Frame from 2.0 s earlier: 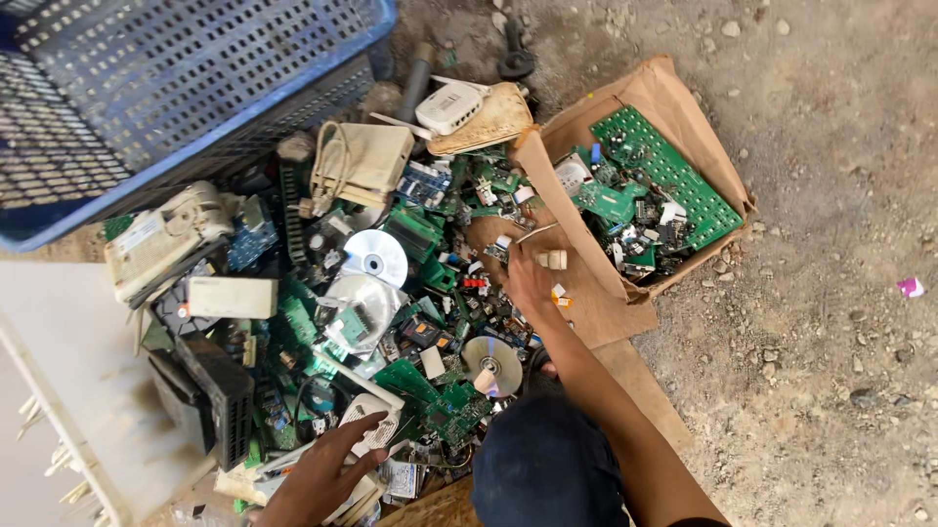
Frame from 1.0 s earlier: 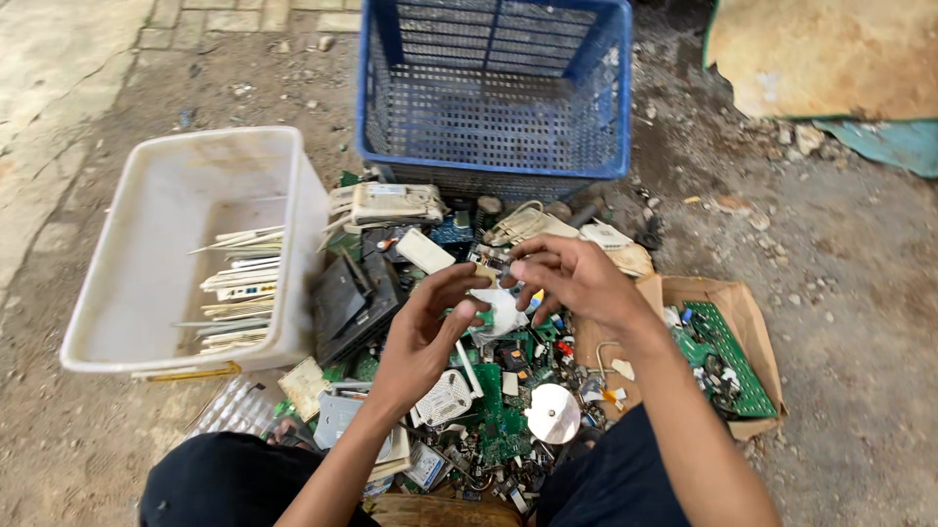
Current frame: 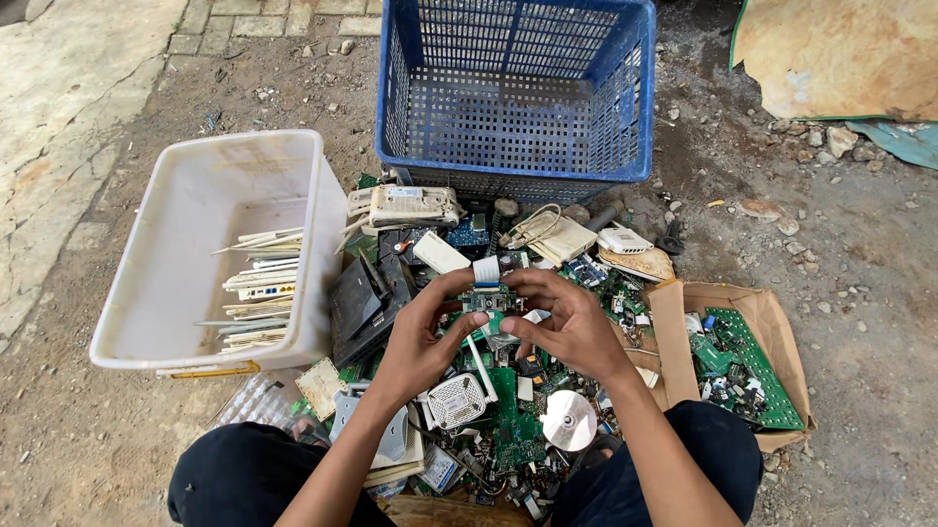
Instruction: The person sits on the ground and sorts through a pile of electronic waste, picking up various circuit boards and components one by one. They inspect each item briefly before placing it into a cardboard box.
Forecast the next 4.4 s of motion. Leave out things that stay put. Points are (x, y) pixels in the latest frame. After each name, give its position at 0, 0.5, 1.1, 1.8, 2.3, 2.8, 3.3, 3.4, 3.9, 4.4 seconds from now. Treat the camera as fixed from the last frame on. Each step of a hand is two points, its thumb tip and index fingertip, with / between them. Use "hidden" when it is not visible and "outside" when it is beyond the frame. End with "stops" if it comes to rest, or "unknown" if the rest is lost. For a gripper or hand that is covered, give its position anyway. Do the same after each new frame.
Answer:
optical pickup with gold-backed ribbon cable: (490, 296) (485, 294) (498, 289) (485, 288) (486, 281) (485, 286) (488, 285) (491, 284) (528, 275) (725, 287)
left hand: (483, 313)/(477, 273) (477, 304)/(473, 274) (477, 312)/(495, 291) (487, 310)/(469, 266) (447, 289)/(461, 265) (459, 288)/(459, 278) (468, 291)/(465, 278) (479, 299)/(468, 274) (508, 309)/(508, 305) (527, 331)/(524, 330)
right hand: (506, 330)/(504, 282) (503, 316)/(497, 281) (517, 301)/(518, 271) (508, 302)/(505, 272) (509, 300)/(505, 274) (506, 310)/(501, 279) (513, 288)/(512, 291) (521, 282)/(519, 289) (567, 274)/(562, 283) (785, 300)/(765, 295)

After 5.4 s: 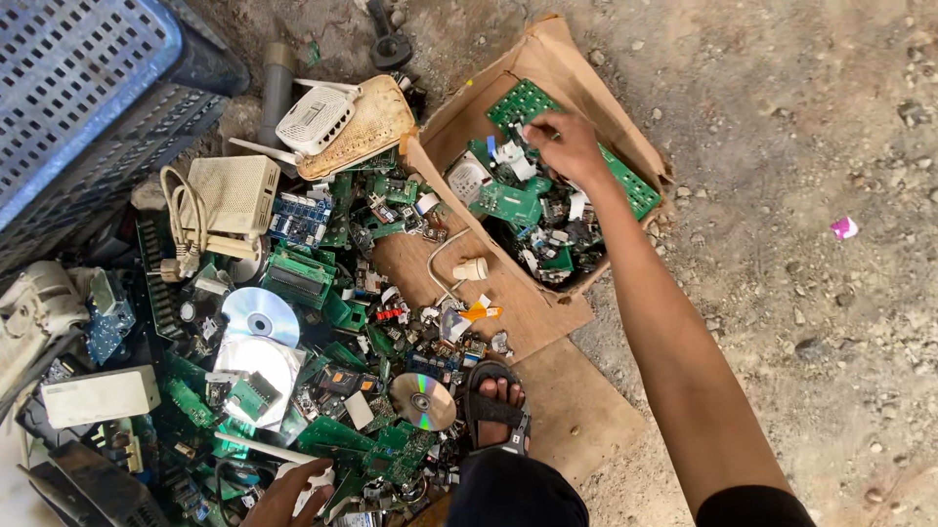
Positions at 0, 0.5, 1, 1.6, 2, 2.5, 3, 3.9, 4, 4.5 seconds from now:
optical pickup with orange flex circuit: (431, 230) (425, 227) (428, 238) outside outside outside outside outside outside outside
left hand: (329, 483)/(332, 462) (339, 491)/(339, 468) (318, 507)/(322, 478) outside outside outside outside outside outside outside
right hand: (523, 129)/(525, 129) (428, 244)/(424, 227) (421, 249)/(424, 232) outside outside outside outside outside outside outside

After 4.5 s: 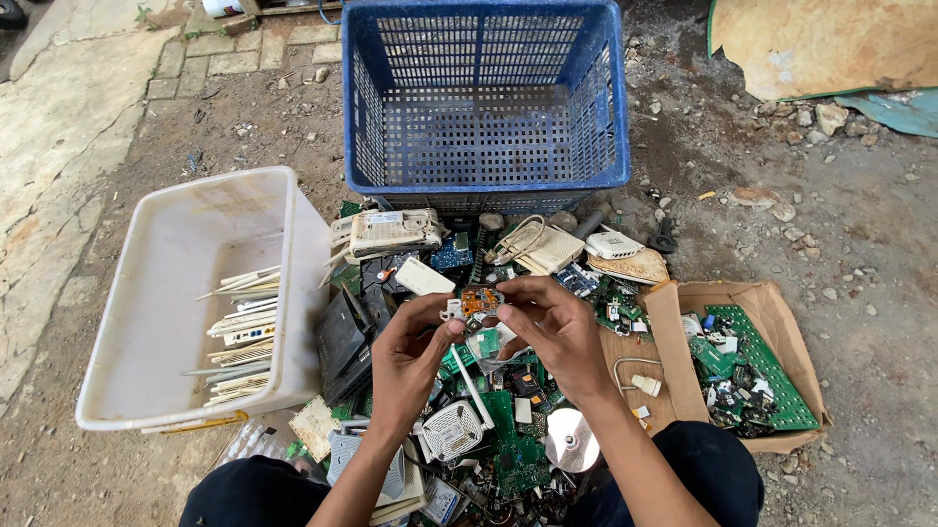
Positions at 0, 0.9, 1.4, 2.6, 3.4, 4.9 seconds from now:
optical pickup with orange flex circuit: (475, 303) (797, 299) (756, 350) (745, 345) stops
optical pickup with white ribbon cable: (634, 324) (634, 324) (634, 324) (608, 295) (466, 295) (471, 292)
left hand: (458, 322)/(447, 291) (472, 423)/(471, 406) (465, 436)/(456, 430) (498, 381)/(498, 372) (456, 313)/(451, 287) (450, 301)/(448, 277)
right hand: (503, 313)/(502, 289) (819, 302)/(820, 297) (771, 358)/(766, 349) (606, 309)/(612, 303) (487, 317)/(482, 285) (497, 303)/(490, 280)

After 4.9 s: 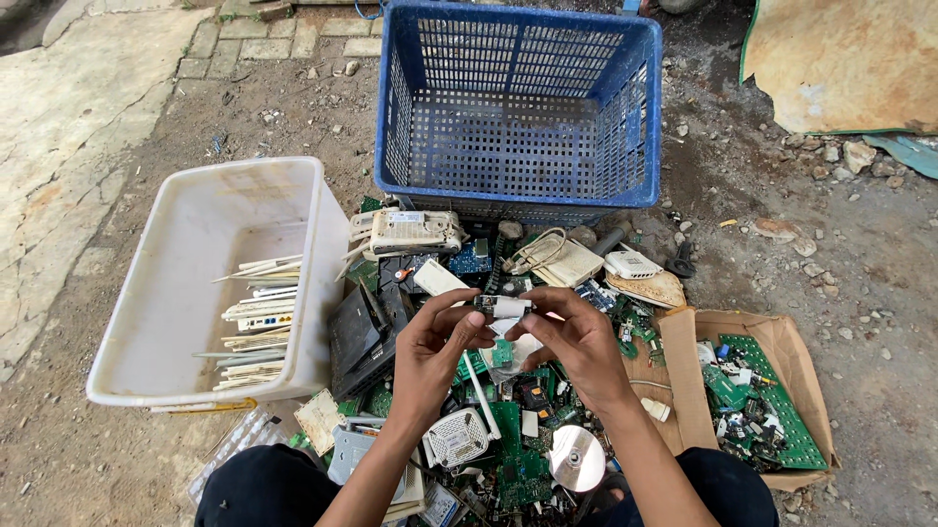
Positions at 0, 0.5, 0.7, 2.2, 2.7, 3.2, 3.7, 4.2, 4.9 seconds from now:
optical pickup with white ribbon cable: (501, 307) (504, 310) (504, 307) (505, 310) (553, 314) (760, 361) (719, 355) stops
left hand: (480, 316)/(478, 290) (476, 318)/(479, 292) (476, 320)/(469, 283) (481, 324)/(476, 293) (487, 328)/(490, 298) (517, 392)/(519, 369) (485, 422)/(480, 418) (488, 433)/(484, 427) (514, 409)/(520, 397)
right hand: (527, 321)/(521, 297) (531, 323)/(527, 291) (533, 323)/(532, 284) (529, 322)/(529, 284) (575, 319)/(569, 290) (772, 368)/(773, 357) (721, 355)/(721, 350) (626, 358)/(640, 341) (628, 352)/(634, 347)

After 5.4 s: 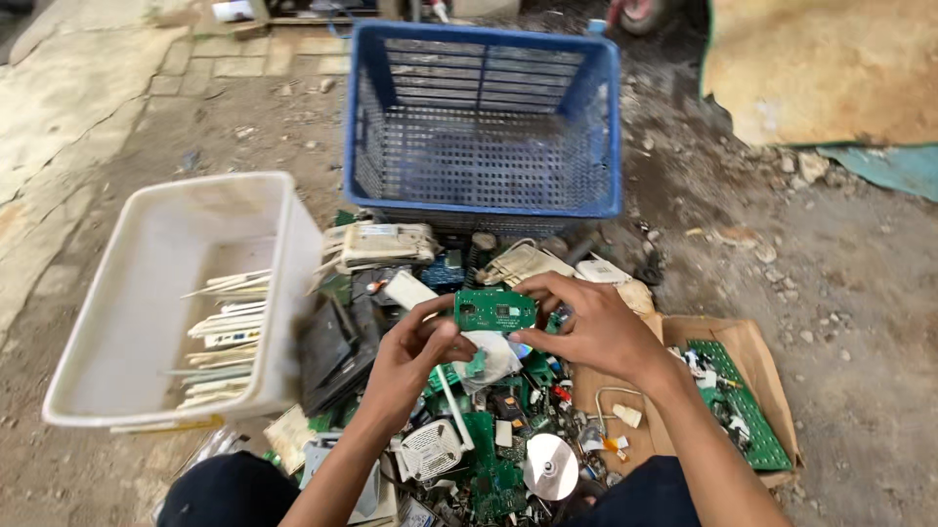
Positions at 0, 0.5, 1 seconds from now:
small green circuit board: (494, 310) (453, 304) (461, 303)
left hand: (453, 329)/(459, 297) (418, 324)/(417, 296) (424, 318)/(421, 290)
right hand: (516, 337)/(513, 296) (491, 317)/(489, 300) (496, 316)/(501, 300)

